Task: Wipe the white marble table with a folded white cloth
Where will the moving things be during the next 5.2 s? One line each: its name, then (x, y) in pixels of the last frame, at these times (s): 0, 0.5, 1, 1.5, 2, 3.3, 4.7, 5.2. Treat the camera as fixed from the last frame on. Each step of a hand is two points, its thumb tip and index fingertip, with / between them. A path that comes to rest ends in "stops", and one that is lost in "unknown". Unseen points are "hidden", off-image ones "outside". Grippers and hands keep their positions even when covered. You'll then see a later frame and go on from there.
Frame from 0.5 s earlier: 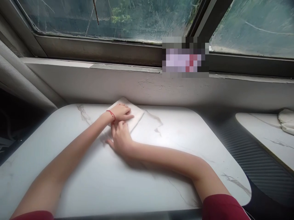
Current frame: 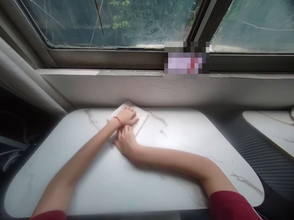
folded white cloth: (129, 119) (161, 158) (164, 162) (140, 117) (140, 116) (221, 136) (234, 173) (206, 141)
left hand: (137, 120)/(131, 120) (169, 175)/(162, 163) (178, 185)/(168, 169) (142, 117)/(140, 117) (141, 119)/(140, 117) (207, 134)/(200, 119) unknown
right hand: (113, 141)/(122, 131) (139, 180)/(136, 171) (134, 176)/(134, 174) (136, 136)/(131, 127) (141, 135)/(137, 127) (203, 133)/(192, 127) (216, 170)/(205, 154) (196, 140)/(188, 134)

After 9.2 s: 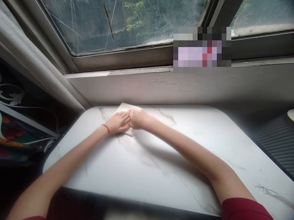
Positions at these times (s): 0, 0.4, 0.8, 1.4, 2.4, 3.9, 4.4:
folded white cloth: (127, 118) (119, 115) (98, 158) (70, 168) (97, 114) (132, 116) (133, 112)
left hand: (128, 125)/(132, 116) (123, 121)/(121, 117) (105, 152)/(102, 156) (71, 168)/(78, 158) (100, 111)/(100, 108) (137, 118)/(135, 113) (139, 112)/(137, 109)
right hand: (129, 124)/(130, 116) (127, 127)/(124, 121) (112, 152)/(112, 150) (88, 175)/(81, 162) (106, 114)/(102, 112) (139, 121)/(136, 112) (142, 113)/(136, 107)

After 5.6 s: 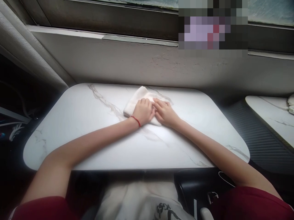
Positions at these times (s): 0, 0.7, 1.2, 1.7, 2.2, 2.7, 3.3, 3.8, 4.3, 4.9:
folded white cloth: (144, 106) (164, 126) (171, 97) (170, 98) (186, 125) (201, 128) (186, 95) (199, 100) (216, 128) (220, 128)
left hand: (153, 109)/(148, 106) (174, 130)/(169, 121) (174, 99)/(173, 95) (175, 100)/(172, 95) (187, 116)/(185, 117) (193, 121)/(193, 123) (178, 102)/(180, 100) (182, 115)/(188, 105) (194, 135)/(205, 128) (198, 139)/(202, 135)
right hand: (156, 110)/(150, 104) (171, 110)/(169, 112) (179, 103)/(177, 95) (184, 99)/(178, 100) (196, 110)/(196, 117) (203, 107)/(199, 114) (187, 101)/(182, 99) (192, 106)/(192, 108) (211, 105)/(213, 115) (211, 137)/(205, 124)

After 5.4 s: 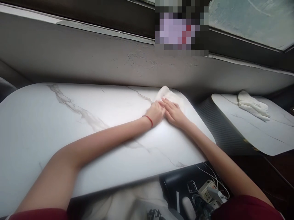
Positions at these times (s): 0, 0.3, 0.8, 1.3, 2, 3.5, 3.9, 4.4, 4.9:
folded white cloth: (169, 103) (154, 95) (142, 109) (144, 139) (137, 126) (112, 98) (100, 128) (78, 153) (10, 157)
left hand: (163, 116)/(162, 107) (144, 109)/(145, 99) (128, 127)/(132, 118) (137, 152)/(132, 150) (133, 136)/(131, 116) (102, 104)/(99, 90) (77, 146)/(79, 126) (64, 177)/(50, 156) (23, 164)/(19, 139)
right hand: (165, 110)/(159, 102) (149, 101)/(144, 94) (136, 122)/(130, 112) (136, 137)/(137, 140) (135, 135)/(128, 115) (104, 103)/(99, 94) (85, 150)/(79, 129) (66, 180)/(53, 157) (7, 185)/outside

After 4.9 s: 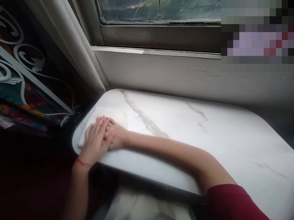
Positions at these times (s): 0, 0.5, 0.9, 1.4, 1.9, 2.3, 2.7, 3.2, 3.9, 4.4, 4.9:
folded white cloth: (105, 127) (112, 102) (130, 99) (145, 112) (166, 139) (172, 127) (187, 106) (189, 103) (199, 137) (214, 157) (232, 135)
left hand: (111, 133)/(110, 118) (116, 104)/(115, 98) (135, 101)/(133, 95) (151, 121)/(147, 107) (175, 159)/(174, 137) (182, 135)/(179, 123) (195, 111)/(190, 104) (197, 106)/(193, 101) (198, 179)/(217, 149) (213, 198)/(241, 169) (227, 161)/(249, 142)
right hand: (100, 143)/(94, 130) (106, 113)/(102, 104) (125, 107)/(120, 99) (140, 125)/(133, 114) (166, 168)/(153, 146) (173, 144)/(164, 130) (185, 115)/(178, 108) (186, 110)/(181, 104) (190, 163)/(184, 134) (206, 181)/(205, 146) (219, 150)/(217, 128)

